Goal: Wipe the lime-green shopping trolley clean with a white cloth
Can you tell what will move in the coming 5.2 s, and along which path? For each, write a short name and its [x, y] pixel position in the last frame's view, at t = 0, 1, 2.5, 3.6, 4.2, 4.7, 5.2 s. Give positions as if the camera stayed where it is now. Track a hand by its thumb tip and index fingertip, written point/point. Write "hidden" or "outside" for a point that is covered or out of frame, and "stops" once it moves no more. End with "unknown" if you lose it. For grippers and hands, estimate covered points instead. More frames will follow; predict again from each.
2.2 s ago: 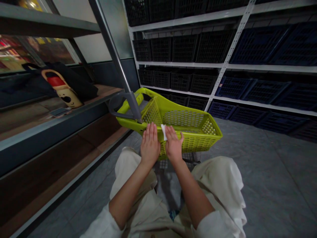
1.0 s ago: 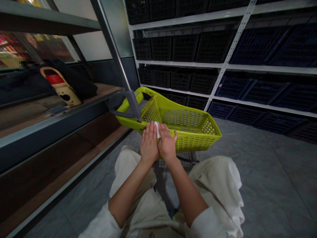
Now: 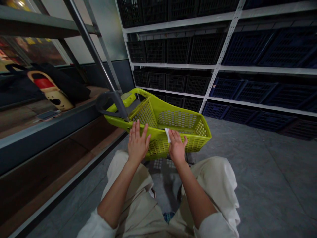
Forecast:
lime-green shopping trolley: [157, 124] [155, 123] [151, 123] stops
white cloth: [168, 135] [201, 141] [190, 139] [189, 142] [175, 139] [171, 139] [196, 143]
left hand: [149, 135]/[147, 124] [171, 144]/[179, 132] [170, 146]/[170, 132] stops
right hand: [173, 142]/[169, 130] [206, 151]/[200, 137] [192, 148]/[188, 136] [193, 152]/[188, 138] [180, 147]/[175, 135] [177, 146]/[172, 134] [197, 151]/[194, 138]

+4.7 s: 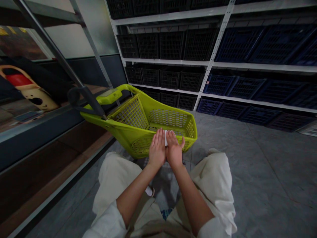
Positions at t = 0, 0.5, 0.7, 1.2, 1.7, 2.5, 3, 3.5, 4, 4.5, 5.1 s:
white cloth: [166, 138] [192, 141] [168, 138] [193, 140] [179, 139] [187, 140] [166, 138] [185, 139] [189, 140] [167, 136] [168, 137]
right hand: [172, 145]/[168, 133] [193, 149]/[190, 136] [174, 145]/[170, 133] [194, 149]/[191, 137] [185, 148]/[180, 135] [191, 149]/[186, 135] [171, 146]/[166, 133] [188, 147]/[185, 134] [193, 149]/[188, 136] [171, 144]/[165, 132] [174, 145]/[169, 133]

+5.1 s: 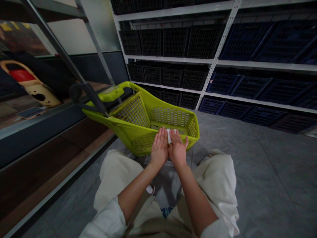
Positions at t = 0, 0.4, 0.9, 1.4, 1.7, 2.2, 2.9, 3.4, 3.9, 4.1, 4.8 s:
white cloth: [169, 136] [193, 139] [170, 136] [177, 136] [172, 136] [171, 135] [178, 137] [196, 141] [173, 136] [195, 140] [195, 139]
right hand: [175, 144]/[171, 132] [196, 149]/[191, 136] [176, 144]/[170, 132] [180, 143]/[176, 131] [178, 145]/[172, 132] [176, 144]/[172, 131] [181, 146]/[178, 132] [197, 150]/[194, 136] [179, 146]/[173, 132] [197, 148]/[193, 136] [196, 148]/[192, 135]

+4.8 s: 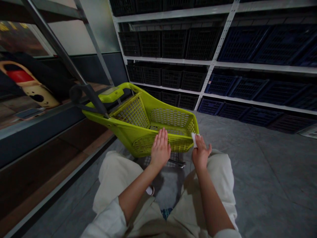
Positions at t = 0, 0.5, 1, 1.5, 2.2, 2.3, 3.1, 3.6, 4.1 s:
white cloth: [194, 139] [170, 137] [171, 136] [195, 140] [193, 140] [192, 139] [181, 137] [192, 139] [176, 137]
right hand: [196, 148]/[192, 135] [176, 145]/[171, 133] [177, 145]/[172, 132] [196, 149]/[193, 136] [196, 149]/[193, 136] [194, 148]/[191, 135] [184, 145]/[181, 133] [194, 149]/[191, 135] [182, 148]/[177, 134]

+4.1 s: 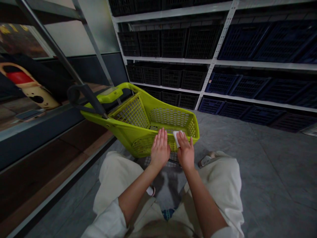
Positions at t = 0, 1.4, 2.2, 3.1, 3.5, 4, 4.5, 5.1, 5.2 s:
white cloth: [176, 137] [174, 137] [180, 138] [191, 139] [167, 136] [192, 138] [190, 138] [176, 137] [189, 138]
right hand: [183, 148]/[177, 133] [181, 147]/[175, 133] [186, 148]/[181, 134] [194, 149]/[191, 135] [172, 143]/[167, 131] [193, 146]/[191, 134] [194, 147]/[189, 135] [182, 147]/[177, 133] [192, 149]/[188, 135]

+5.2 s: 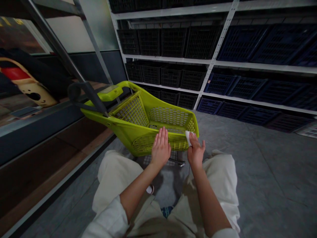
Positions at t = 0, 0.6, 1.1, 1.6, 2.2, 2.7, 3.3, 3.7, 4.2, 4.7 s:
white cloth: [188, 137] [178, 135] [168, 135] [190, 137] [195, 138] [176, 134] [169, 135] [195, 137] [174, 135] [169, 134]
right hand: [192, 148]/[188, 134] [184, 146]/[179, 133] [171, 143]/[166, 131] [191, 146]/[187, 134] [197, 147]/[194, 135] [182, 145]/[176, 132] [172, 142]/[166, 130] [196, 147]/[193, 134] [181, 145]/[175, 132] [174, 142]/[169, 130]

